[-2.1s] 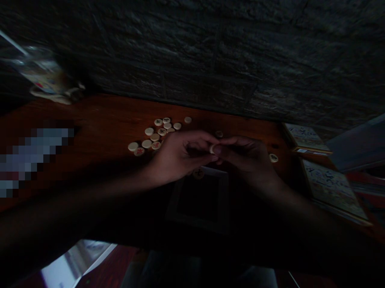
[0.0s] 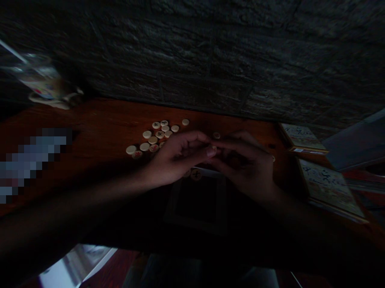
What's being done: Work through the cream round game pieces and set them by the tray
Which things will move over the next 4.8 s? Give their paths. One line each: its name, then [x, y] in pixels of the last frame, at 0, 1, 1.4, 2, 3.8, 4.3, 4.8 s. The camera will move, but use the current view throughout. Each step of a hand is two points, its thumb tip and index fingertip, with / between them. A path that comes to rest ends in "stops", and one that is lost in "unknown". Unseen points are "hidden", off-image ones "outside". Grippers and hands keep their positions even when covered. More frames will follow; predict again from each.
cream round game piece with red character: [214, 149] [208, 172] hidden hidden [206, 177] stops
left hand: [219, 152]/[217, 152] [205, 145]/[208, 153] [206, 150]/[208, 157] [208, 152]/[207, 160] [189, 129]/[192, 129] [193, 133]/[195, 138] [178, 123]/[182, 122]
right hand: [208, 161]/[208, 143] [217, 177]/[209, 176] [219, 184]/[199, 178] [221, 182]/[201, 181] [246, 133]/[242, 132] [321, 114]/[296, 109] [231, 142]/[222, 139]

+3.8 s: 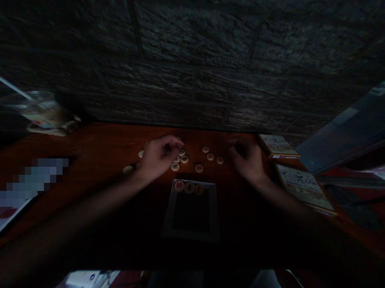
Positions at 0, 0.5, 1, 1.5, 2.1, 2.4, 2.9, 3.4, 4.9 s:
cream round game piece with red character: hidden hidden hidden [168, 154] [168, 145] [161, 151] stops
left hand: [181, 147]/[183, 146] [184, 150]/[186, 154] [170, 142]/[174, 140] [158, 137]/[160, 134] [165, 150]/[171, 149] [162, 148]/[165, 151] [133, 149]/[144, 147] [142, 158]/[154, 156] [160, 147]/[163, 149]
right hand: [229, 146]/[226, 145] [281, 129]/[264, 125] [218, 155]/[210, 152] [218, 155]/[213, 152] [185, 147]/[184, 152] [169, 154]/[171, 158] [174, 142]/[166, 143] [181, 151]/[173, 156] [183, 140]/[181, 146]

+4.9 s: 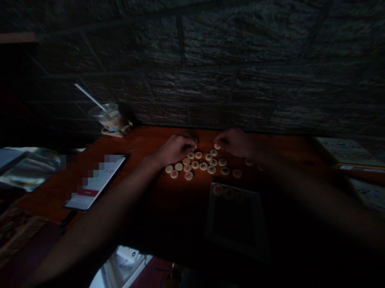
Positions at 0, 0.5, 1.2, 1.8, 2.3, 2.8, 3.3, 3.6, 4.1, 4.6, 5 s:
cream round game piece with red character: [179, 166] [179, 166] [179, 166] [179, 166] [179, 165] [179, 163] [179, 163] [179, 163] [179, 160] [180, 158] [218, 152]
cream round game piece with red character: [186, 161] [186, 161] [189, 161] [184, 152] stops
cream round game piece: [217, 146] [205, 146] hidden hidden hidden hidden hidden hidden hidden hidden hidden
left hand: [196, 149]/[198, 151] [195, 145]/[195, 151] [187, 166]/[193, 163] [179, 167]/[182, 162] [184, 174]/[181, 171] [177, 171]/[176, 165] [171, 174]/[169, 167] [171, 182]/[170, 175] [185, 168]/[183, 164] [183, 163]/[182, 158] [221, 156]/[221, 144]
right hand: [218, 142]/[215, 149] [204, 146]/[201, 149] [200, 152]/[195, 155] [198, 151]/[197, 154] [199, 149]/[196, 153] [199, 148]/[195, 150] [200, 148]/[196, 151] [200, 148]/[196, 151] [201, 147]/[198, 151] [219, 152]/[215, 156] [254, 152]/[245, 153]

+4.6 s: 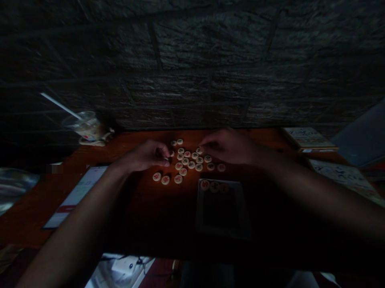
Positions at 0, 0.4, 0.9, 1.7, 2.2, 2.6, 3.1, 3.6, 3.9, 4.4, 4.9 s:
cream round game piece with red character: [167, 159] [201, 150] [228, 149] [225, 144] [224, 150] [225, 150] [224, 147] [225, 148] [225, 148] [226, 150] [225, 151]
left hand: [171, 164]/[169, 159] [204, 153]/[204, 142] [226, 150]/[228, 146] [225, 149]/[227, 143] [225, 149]/[227, 145] [229, 157]/[230, 146] [227, 153]/[228, 145] [227, 154]/[228, 145] [226, 150]/[226, 145] [228, 156]/[229, 148] [227, 156]/[231, 148]
right hand: [203, 150]/[200, 154] [233, 146]/[226, 148] [226, 152]/[222, 151] [224, 148]/[223, 149] [225, 148]/[223, 153] [222, 150]/[223, 152] [223, 151]/[224, 151] [223, 151]/[223, 153] [224, 149]/[223, 152] [224, 150]/[226, 156] [222, 151]/[224, 156]

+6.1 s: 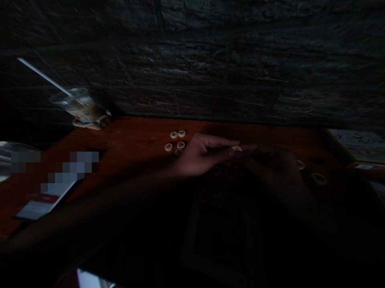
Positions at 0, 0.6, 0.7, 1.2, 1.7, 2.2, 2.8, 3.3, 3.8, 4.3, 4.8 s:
cream round game piece with red character: [236, 149] [237, 150] [237, 149] [234, 150] [240, 155] [249, 157] [234, 202] [230, 202] stops
left hand: [241, 155]/[243, 144] [242, 156]/[243, 145] [242, 154]/[243, 145] [239, 148]/[239, 144] [243, 155]/[237, 156] [226, 135]/[228, 141] [225, 173]/[223, 183] [223, 174]/[222, 186] [220, 175]/[220, 185] [187, 136]/[194, 140] [187, 135]/[178, 151]
right hand: [234, 154]/[234, 155] [235, 154]/[234, 157] [237, 151]/[233, 157] [242, 146]/[238, 150] [238, 163]/[239, 154] [248, 168]/[247, 159] [240, 209]/[230, 204] [241, 210]/[223, 199] [241, 211]/[231, 207] [266, 169]/[260, 169] [238, 145]/[230, 149]

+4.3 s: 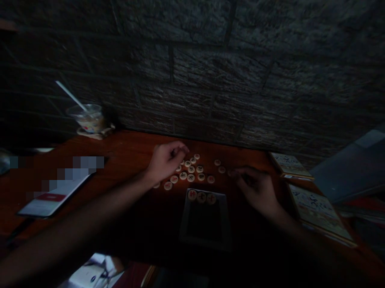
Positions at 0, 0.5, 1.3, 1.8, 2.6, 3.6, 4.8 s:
left hand: [184, 150]/[188, 154] [183, 150]/[176, 160] [188, 154]/[183, 164] [181, 145]/[179, 154] [184, 159]/[188, 157] [189, 168]/[192, 166] [189, 165]/[193, 164]
right hand: [232, 174]/[229, 175] [216, 159]/[212, 161] [218, 162]/[213, 170] [217, 162]/[212, 169] [217, 162]/[211, 168] [212, 164]/[209, 170] [199, 179]/[201, 176]

